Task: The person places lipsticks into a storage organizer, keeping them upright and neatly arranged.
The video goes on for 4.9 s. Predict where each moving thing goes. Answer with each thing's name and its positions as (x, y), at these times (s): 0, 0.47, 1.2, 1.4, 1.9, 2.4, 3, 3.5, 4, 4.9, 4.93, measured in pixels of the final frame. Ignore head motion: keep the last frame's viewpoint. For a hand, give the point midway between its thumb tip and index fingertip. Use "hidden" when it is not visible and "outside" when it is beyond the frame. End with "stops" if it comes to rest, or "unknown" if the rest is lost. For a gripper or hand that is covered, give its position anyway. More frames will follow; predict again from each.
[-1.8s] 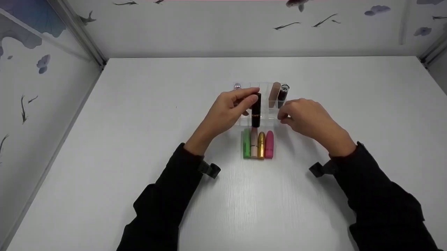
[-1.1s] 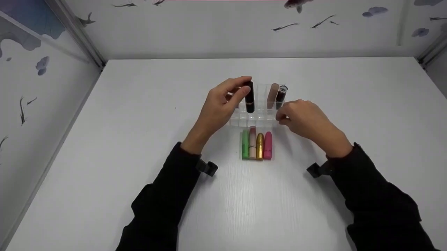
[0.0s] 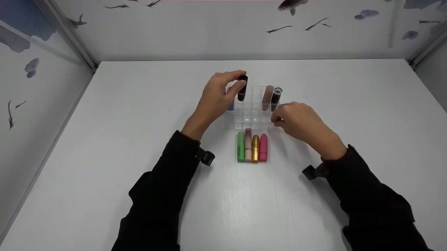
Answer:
black lipstick: (242, 89) (239, 96) stops
left hand: (249, 79) (245, 89) (244, 91) (244, 91) (244, 91) (249, 97) (236, 121) (233, 123) stops
right hand: (277, 125) (277, 125) (277, 124) (277, 125) (277, 125) (277, 125) (277, 125) (277, 125) (277, 126) (269, 146) (269, 146)

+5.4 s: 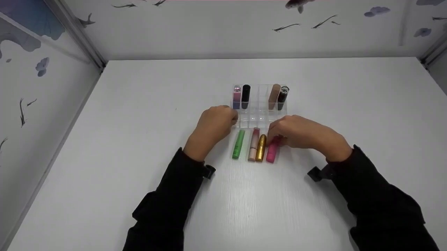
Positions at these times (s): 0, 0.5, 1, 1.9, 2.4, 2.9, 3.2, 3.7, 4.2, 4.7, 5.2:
hot pink lipstick: (273, 149) (273, 149) (274, 149) (266, 116) (262, 113) (259, 110) (258, 110) (258, 111) (259, 111) (261, 112) (263, 113)
left hand: (239, 123) (238, 123) (239, 123) (255, 115) (257, 117) (254, 115) (254, 116) (253, 119) (254, 122) (257, 125) (259, 128)
right hand: (275, 146) (276, 146) (277, 144) (273, 120) (271, 118) (272, 114) stops

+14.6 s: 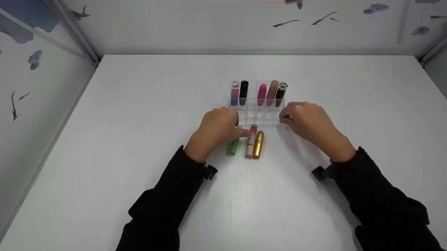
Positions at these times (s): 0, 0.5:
left hand: (246, 135) (237, 134)

